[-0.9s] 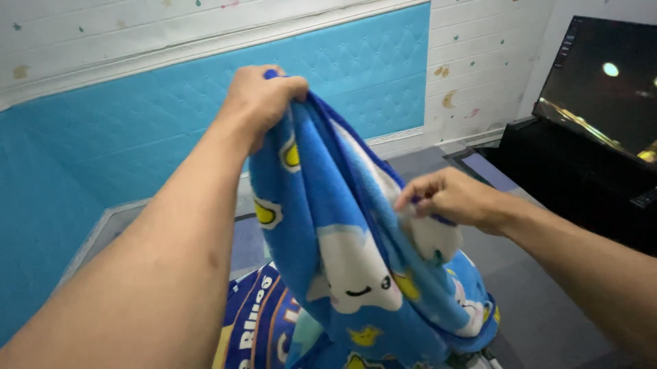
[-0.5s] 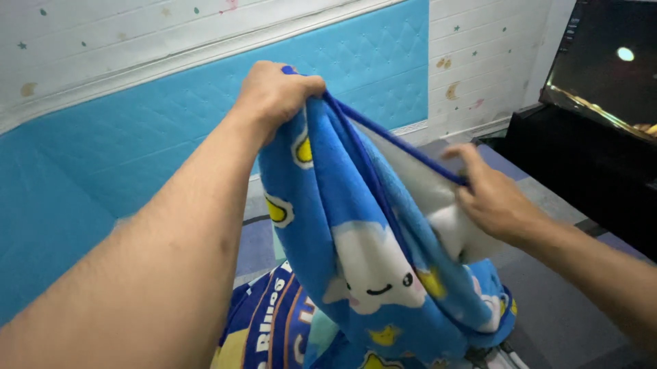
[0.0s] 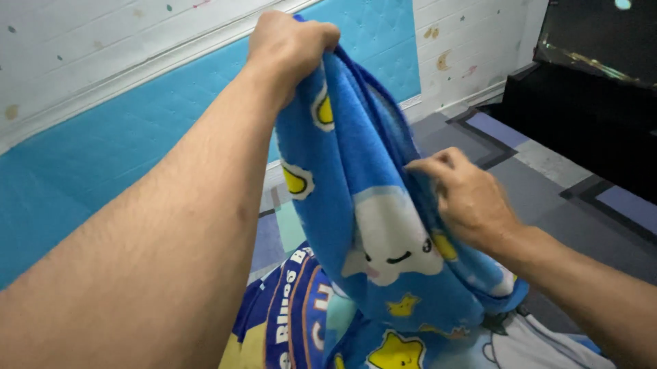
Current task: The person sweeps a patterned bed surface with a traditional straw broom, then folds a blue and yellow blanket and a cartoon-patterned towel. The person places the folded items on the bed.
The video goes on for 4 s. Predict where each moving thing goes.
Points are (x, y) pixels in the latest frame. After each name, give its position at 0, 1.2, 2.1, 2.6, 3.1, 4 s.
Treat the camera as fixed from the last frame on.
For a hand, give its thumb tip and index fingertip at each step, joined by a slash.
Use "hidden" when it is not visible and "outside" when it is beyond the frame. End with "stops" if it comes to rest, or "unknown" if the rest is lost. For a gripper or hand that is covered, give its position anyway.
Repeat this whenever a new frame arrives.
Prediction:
blue towel with cartoon stars and clouds: (385, 220) (374, 255) (406, 243) (370, 241) (367, 237) (416, 180)
left hand: (333, 42)/(312, 52) (251, 184)/(230, 180) (422, 149)/(397, 164) (338, 110)/(330, 128) (318, 90)/(312, 113) (318, 74)/(318, 65)
right hand: (433, 186)/(408, 168) (468, 147)/(467, 171) (431, 136)/(419, 166) (444, 209)/(444, 215) (425, 215)/(442, 191) (508, 81)/(526, 80)

